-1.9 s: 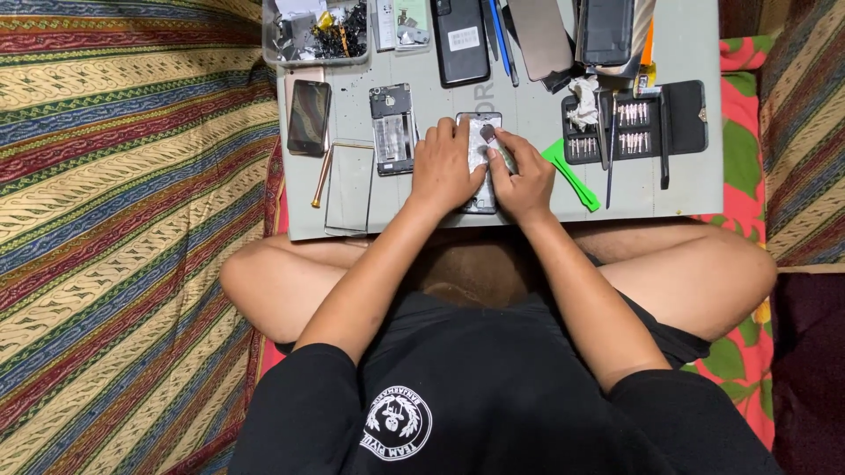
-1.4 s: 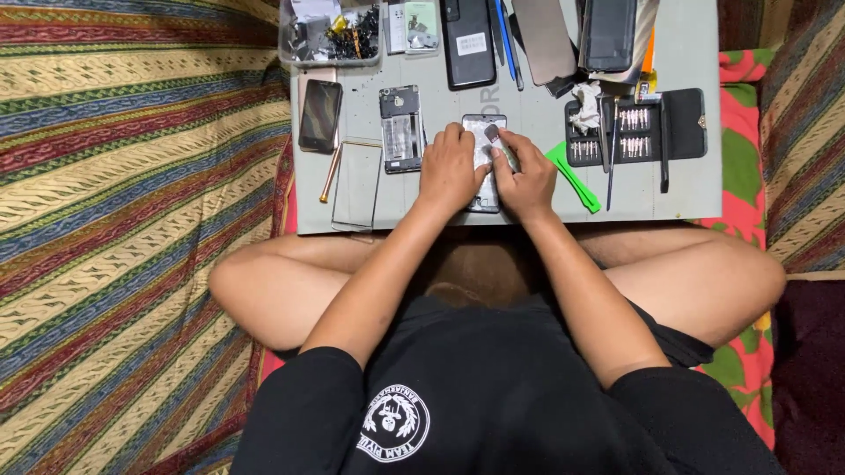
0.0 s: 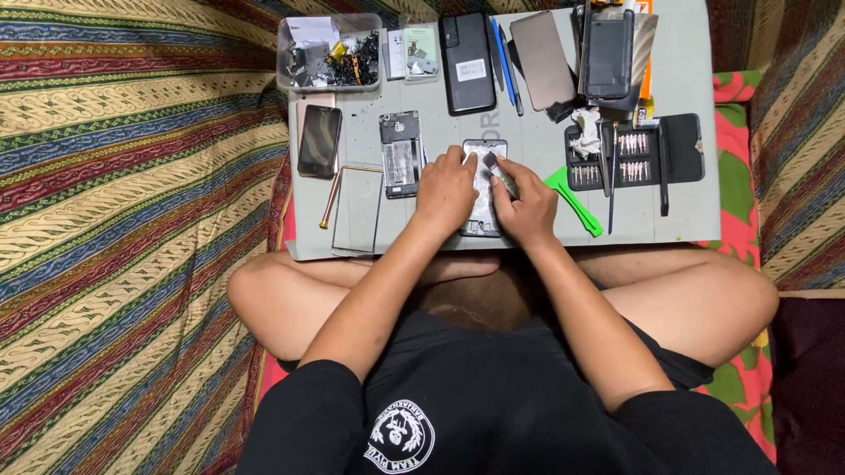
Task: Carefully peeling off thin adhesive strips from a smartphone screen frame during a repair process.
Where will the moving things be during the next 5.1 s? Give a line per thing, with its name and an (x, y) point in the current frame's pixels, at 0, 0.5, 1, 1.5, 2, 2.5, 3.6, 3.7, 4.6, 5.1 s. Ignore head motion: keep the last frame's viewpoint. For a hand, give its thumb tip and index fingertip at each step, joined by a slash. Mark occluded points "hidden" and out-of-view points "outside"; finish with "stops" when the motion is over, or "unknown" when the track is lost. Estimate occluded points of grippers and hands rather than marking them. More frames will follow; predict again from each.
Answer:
small flat scraper blade: (500, 174) (501, 172) (498, 171) (492, 189) (483, 199) (481, 193) (479, 189) (478, 189) (477, 177) (477, 174)
left hand: (471, 194)/(469, 160) (473, 194)/(467, 177) (467, 191)/(466, 179) (476, 237)/(479, 209) (478, 237)/(472, 205) stops
right hand: (495, 178)/(498, 164) (494, 178)/(498, 163) (491, 177)/(495, 162) (494, 199)/(493, 183) (488, 208)/(487, 197) (487, 201)/(485, 193) (485, 197)/(484, 190) (486, 195)/(483, 189) (484, 184)/(478, 180) (481, 184)/(477, 179)

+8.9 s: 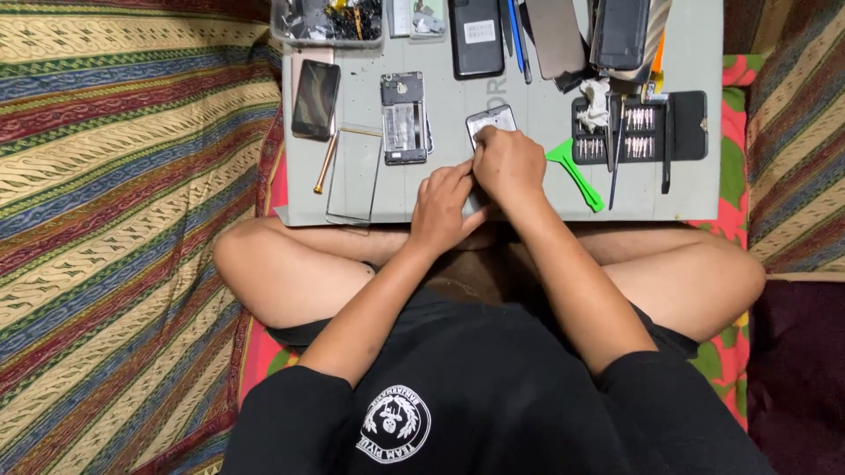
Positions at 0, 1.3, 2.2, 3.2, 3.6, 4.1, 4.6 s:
small flat scraper blade: hidden hidden (488, 149) (520, 148) stops
left hand: (487, 211)/(472, 185) (489, 211)/(474, 185) (489, 213)/(481, 177) (494, 161)/(487, 143) (490, 121)/(492, 129) (498, 153)/(488, 112) (493, 140)/(486, 118)
right hand: (489, 148)/(483, 142) (487, 140)/(485, 138) (492, 158)/(491, 150) (512, 153)/(521, 138) (510, 160)/(521, 146) (518, 154)/(531, 144) (518, 154)/(532, 145)

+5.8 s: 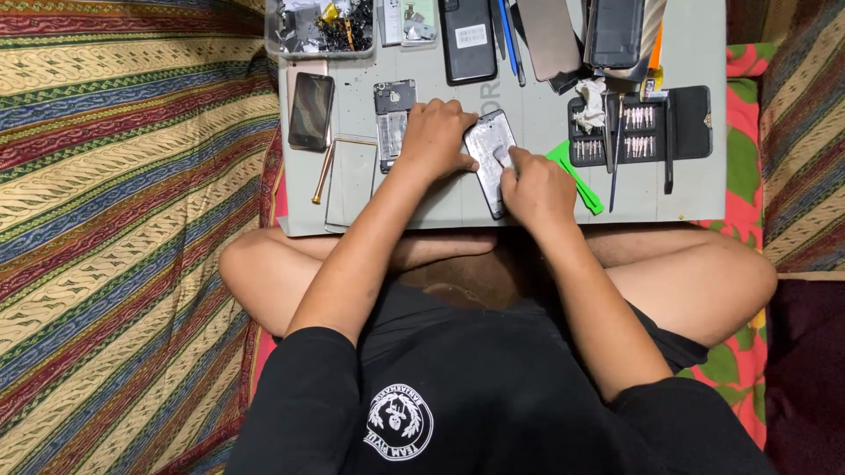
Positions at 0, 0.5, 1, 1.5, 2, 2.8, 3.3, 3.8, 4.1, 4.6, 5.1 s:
small flat scraper blade: (507, 160) (496, 169) (493, 165) (491, 162) (490, 160) (488, 161) (489, 157) stops
right hand: (510, 172)/(513, 155) (500, 180)/(499, 174) (498, 174)/(497, 172) (496, 171)/(496, 169) (496, 169)/(495, 167) (495, 170)/(495, 168) (495, 167)/(494, 164) stops

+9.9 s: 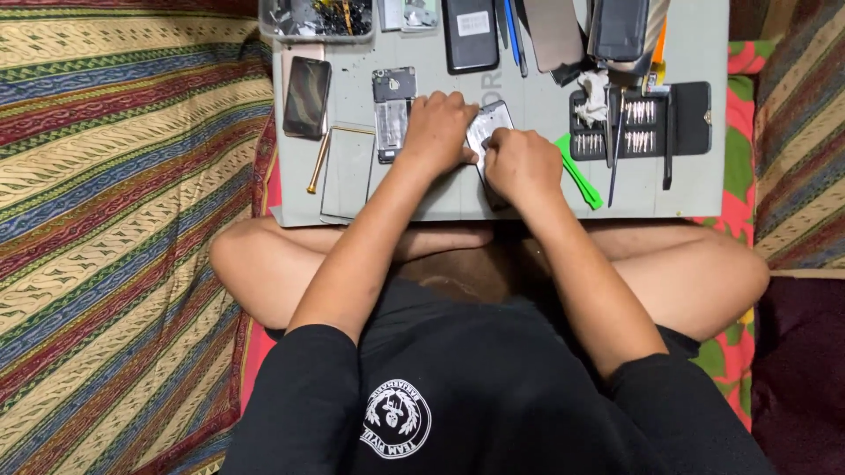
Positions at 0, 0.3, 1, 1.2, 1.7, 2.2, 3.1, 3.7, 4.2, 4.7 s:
small flat scraper blade: (488, 144) (486, 138) (483, 137) (485, 142) (507, 149) (506, 160) (507, 156) (502, 151) (488, 135) (484, 132)
left hand: (468, 156)/(472, 110) (468, 157)/(471, 109) (468, 155)/(471, 108) (468, 157)/(469, 107) (470, 159)/(472, 93) (494, 143)/(506, 129) (481, 133)/(471, 113) (466, 124)/(472, 115) stops
right hand: (497, 152)/(495, 152) (493, 148)/(492, 146) (491, 145)/(493, 144) (490, 150)/(494, 148) (503, 154)/(499, 146) (520, 148)/(502, 156) (507, 166)/(512, 149) (505, 162)/(508, 152) (494, 144)/(496, 143) (490, 140)/(494, 141)

